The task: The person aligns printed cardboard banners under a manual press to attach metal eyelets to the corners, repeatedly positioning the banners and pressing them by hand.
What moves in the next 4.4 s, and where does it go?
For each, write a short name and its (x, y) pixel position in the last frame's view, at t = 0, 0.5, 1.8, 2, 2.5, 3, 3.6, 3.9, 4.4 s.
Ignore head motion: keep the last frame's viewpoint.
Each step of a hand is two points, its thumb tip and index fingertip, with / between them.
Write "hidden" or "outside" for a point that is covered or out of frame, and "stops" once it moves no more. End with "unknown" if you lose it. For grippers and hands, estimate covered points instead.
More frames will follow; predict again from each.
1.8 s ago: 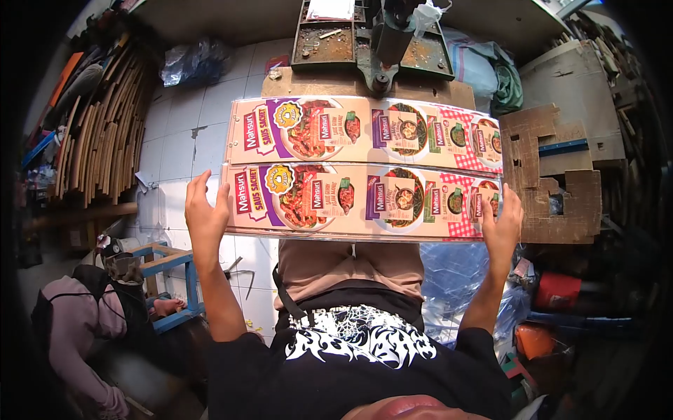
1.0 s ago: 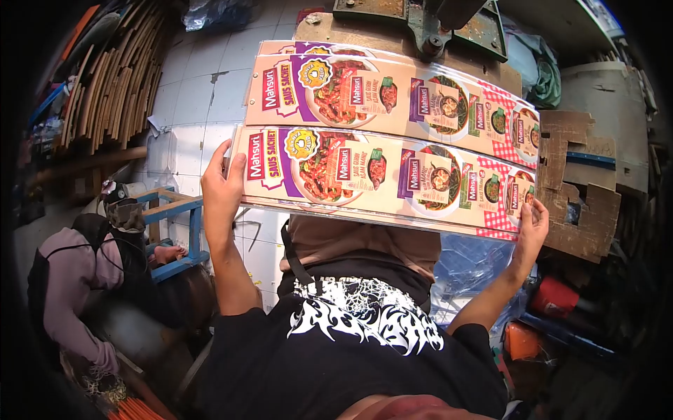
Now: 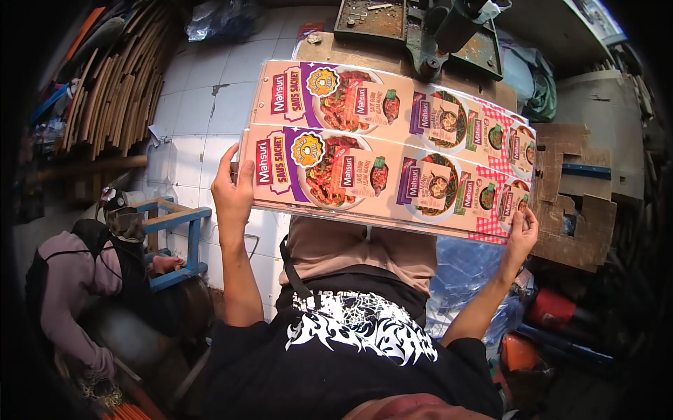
printed banner with grey back: (391, 181) (386, 180) (410, 162) (413, 158) (404, 144) (404, 148) (408, 154) stops
stack of printed banners: (391, 186) (386, 188) (348, 197) stops
left hand: (251, 160)/(240, 150) (246, 159)/(233, 146) (305, 116)/(306, 102) (306, 115)/(305, 102) (312, 112)/(309, 98) stops
right hand: (520, 212)/(525, 207) (524, 213)/(527, 211) (552, 168)/(548, 162) (505, 78)/(502, 72) (467, 50)/(463, 48) (465, 50)/(467, 47) (467, 58)/(469, 54) (462, 55)/(461, 50) (436, 60)/(431, 56)

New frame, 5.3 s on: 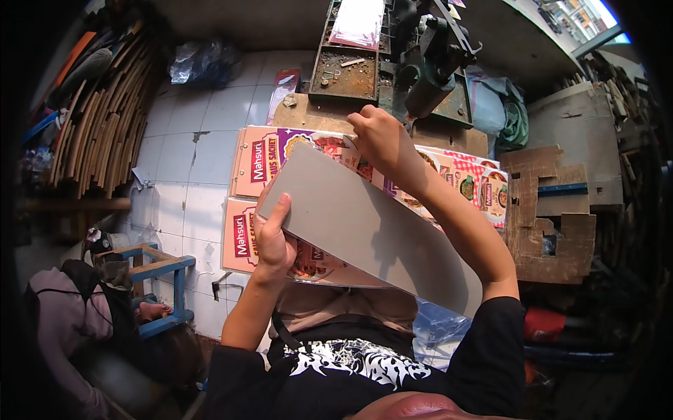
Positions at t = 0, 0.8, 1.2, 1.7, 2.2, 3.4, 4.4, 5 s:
printed banner with grey back: (366, 229) (348, 217) (354, 217) (370, 221) (377, 225) (424, 239) (415, 202) (417, 201)
left hand: (285, 194)/(287, 173) (282, 193)/(284, 174) (283, 193)/(285, 173) (284, 194)/(285, 175) (284, 193)/(286, 172) (385, 167)/(388, 162) (379, 156)/(385, 153) (380, 156)/(386, 152)
right hand: (363, 132)/(360, 127) (414, 131)/(416, 129) (407, 126)/(409, 119) (434, 104)/(434, 100) (430, 104)/(433, 102) (460, 253)/(451, 263) (455, 218)/(449, 234) (455, 220)/(458, 239)

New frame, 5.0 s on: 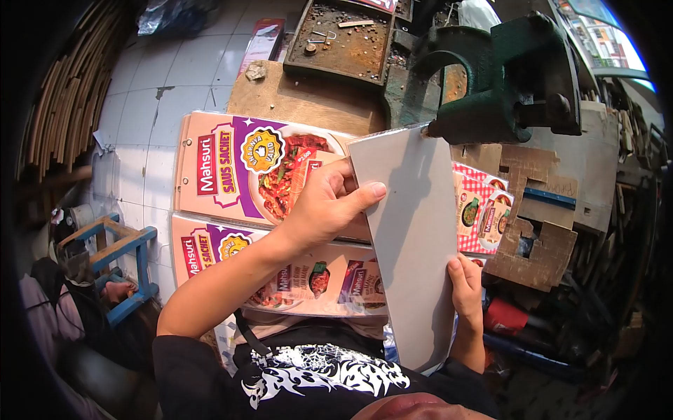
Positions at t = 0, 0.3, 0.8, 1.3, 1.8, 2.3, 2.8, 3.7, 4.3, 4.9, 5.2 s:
printed banner with grey back: (415, 239) (415, 240) (415, 245) (403, 277) (383, 284) (384, 283) (388, 281) (389, 283) (426, 280) (434, 248) (434, 242)
left hand: (382, 187)/(388, 174) (383, 188)/(389, 173) (383, 190)/(390, 174) (373, 190)/(390, 187) (336, 185)/(369, 173) (339, 187)/(374, 167) (339, 186)/(374, 169) (337, 182)/(371, 171) (407, 212)/(406, 198) (404, 182)/(412, 169) (404, 180)/(414, 167)
right hand: (452, 258)/(450, 277) (453, 257)/(448, 274) (454, 259)/(442, 271) (452, 297)/(431, 293) (478, 218)/(460, 208) (457, 146)/(439, 134) (441, 140)/(437, 134) (454, 164)/(444, 139) (446, 294)/(465, 265) (458, 268)/(473, 238) (458, 267)/(473, 237)

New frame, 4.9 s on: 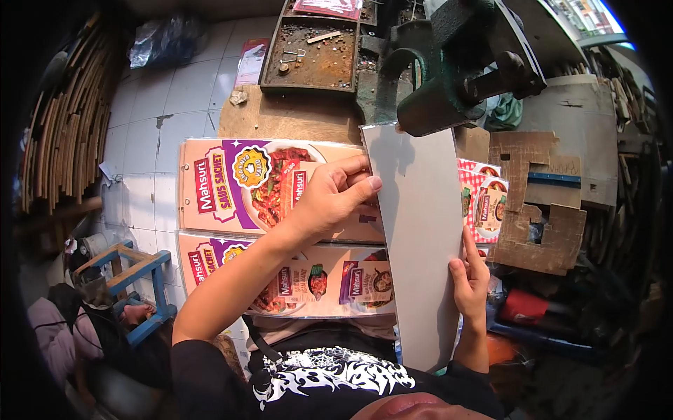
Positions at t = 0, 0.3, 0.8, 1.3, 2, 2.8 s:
printed banner with grey back: (423, 241) (422, 236) (423, 236) (422, 236) (424, 237) (450, 287)
left hand: (379, 180)/(389, 167) (379, 178)/(391, 165) (379, 180)/(393, 168) (380, 182)/(392, 166) (380, 181)/(392, 168) (396, 213)/(405, 203)
right hand: (454, 260)/(466, 228) (453, 258)/(466, 226) (454, 259)/(464, 228) (454, 258)/(464, 227) (453, 258)/(462, 227) (475, 319)/(490, 296)

